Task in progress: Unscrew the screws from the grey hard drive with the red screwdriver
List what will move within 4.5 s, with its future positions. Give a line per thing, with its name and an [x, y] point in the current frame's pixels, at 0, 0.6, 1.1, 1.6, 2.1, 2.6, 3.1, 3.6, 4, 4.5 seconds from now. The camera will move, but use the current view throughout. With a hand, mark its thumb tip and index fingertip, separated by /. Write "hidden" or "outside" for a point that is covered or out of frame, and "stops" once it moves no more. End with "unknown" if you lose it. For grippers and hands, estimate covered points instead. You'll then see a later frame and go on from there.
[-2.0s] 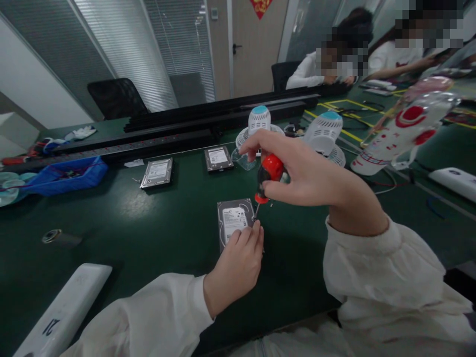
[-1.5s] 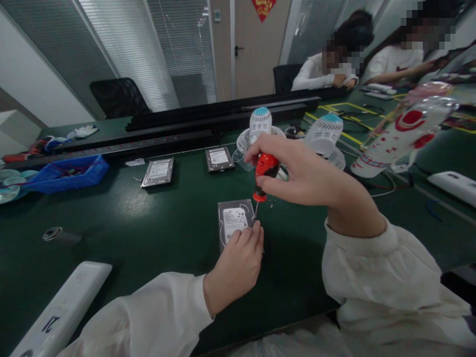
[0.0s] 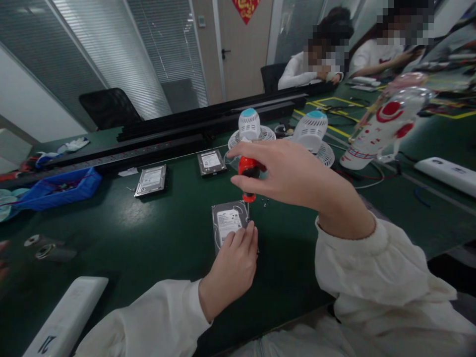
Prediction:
red and black screwdriver: [248, 184] [250, 182] [251, 184] [252, 183] [254, 184] [254, 186] [255, 184] [280, 173] [293, 219] [280, 200]
left hand: [255, 252]/[256, 228] [255, 252]/[256, 228] [255, 252]/[257, 228] [256, 252]/[257, 228] [256, 252]/[257, 228] [256, 252]/[257, 227] [256, 252]/[257, 227] [257, 252]/[258, 227] [254, 254]/[259, 233] [262, 262]/[265, 255]
right hand: [235, 177]/[231, 162] [238, 172]/[236, 161] [243, 178]/[234, 160] [236, 181]/[239, 162] [240, 180]/[247, 169] [244, 186]/[251, 173] [238, 181]/[254, 175] [276, 180]/[275, 168] [288, 234]/[289, 221] [261, 225]/[262, 223]

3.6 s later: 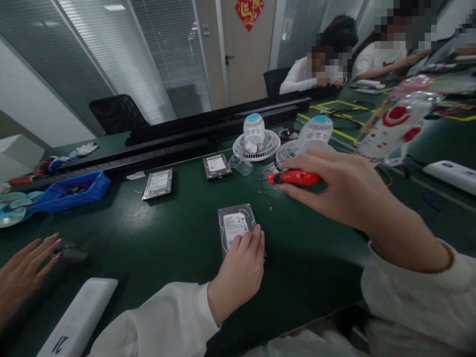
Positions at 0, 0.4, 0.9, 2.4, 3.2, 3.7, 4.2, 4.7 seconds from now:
red and black screwdriver: [287, 178] [299, 224] [286, 204] [286, 204] [289, 223] [317, 187] [272, 164] [268, 167]
left hand: [264, 256]/[263, 231] [260, 258]/[265, 237] [269, 266]/[271, 259] [264, 263]/[269, 254] [264, 254]/[253, 223] [270, 258]/[251, 223] [243, 213]/[240, 207] [243, 203]/[250, 204]
right hand: [283, 185]/[282, 173] [294, 239]/[295, 225] [267, 229]/[268, 227] [260, 209]/[264, 208] [296, 241]/[274, 237] [317, 200]/[305, 177] [272, 148]/[274, 129] [270, 154]/[269, 140]

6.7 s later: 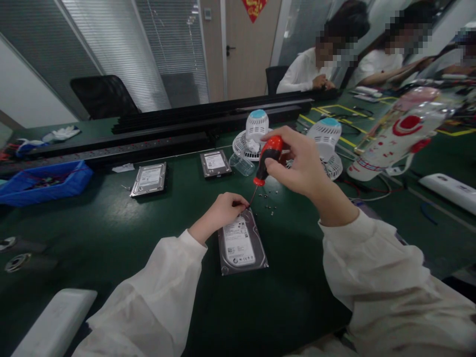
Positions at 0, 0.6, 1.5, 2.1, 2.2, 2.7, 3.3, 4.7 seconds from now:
red and black screwdriver: [264, 169] [251, 171] [256, 172] [254, 171] [257, 172] stops
left hand: [242, 206]/[250, 208] [242, 207]/[249, 208] [243, 206]/[247, 205] [240, 204]/[241, 209] [235, 202]/[237, 208] [212, 211]/[222, 214] [215, 213]/[217, 213] [215, 212]/[215, 214]
right hand: [264, 162]/[260, 147] [243, 149]/[256, 160] [246, 159]/[246, 150] [244, 154]/[259, 159] [250, 157]/[255, 159] [247, 157]/[246, 148] [250, 162]/[246, 149] [247, 152]/[240, 141]

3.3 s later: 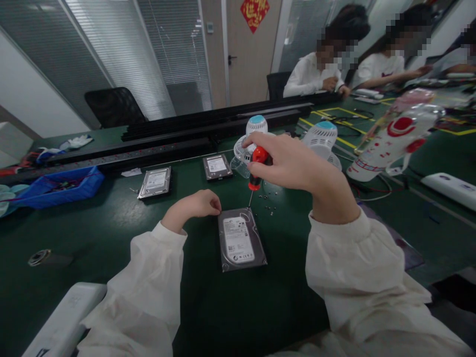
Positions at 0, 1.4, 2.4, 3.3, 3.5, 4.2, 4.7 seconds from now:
right hand: [247, 164]/[245, 152] [244, 155]/[238, 145] [248, 164]/[249, 152] [241, 162]/[251, 158] [250, 166]/[243, 155] [244, 156]/[246, 154] [240, 154]/[240, 157]

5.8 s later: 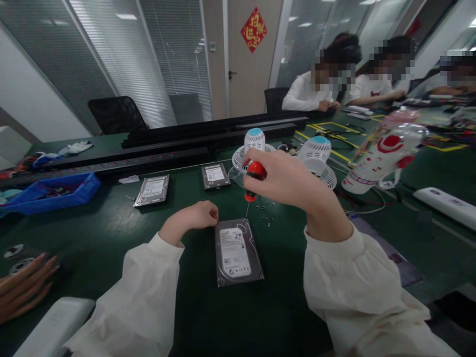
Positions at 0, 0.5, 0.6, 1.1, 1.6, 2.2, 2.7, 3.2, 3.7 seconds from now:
right hand: [245, 178]/[251, 174] [250, 176]/[254, 172] [252, 178]/[251, 177] [245, 174]/[239, 164] [251, 177]/[246, 170] [241, 169]/[235, 151] [239, 170]/[247, 158] [248, 174]/[244, 167] [243, 169]/[236, 144]

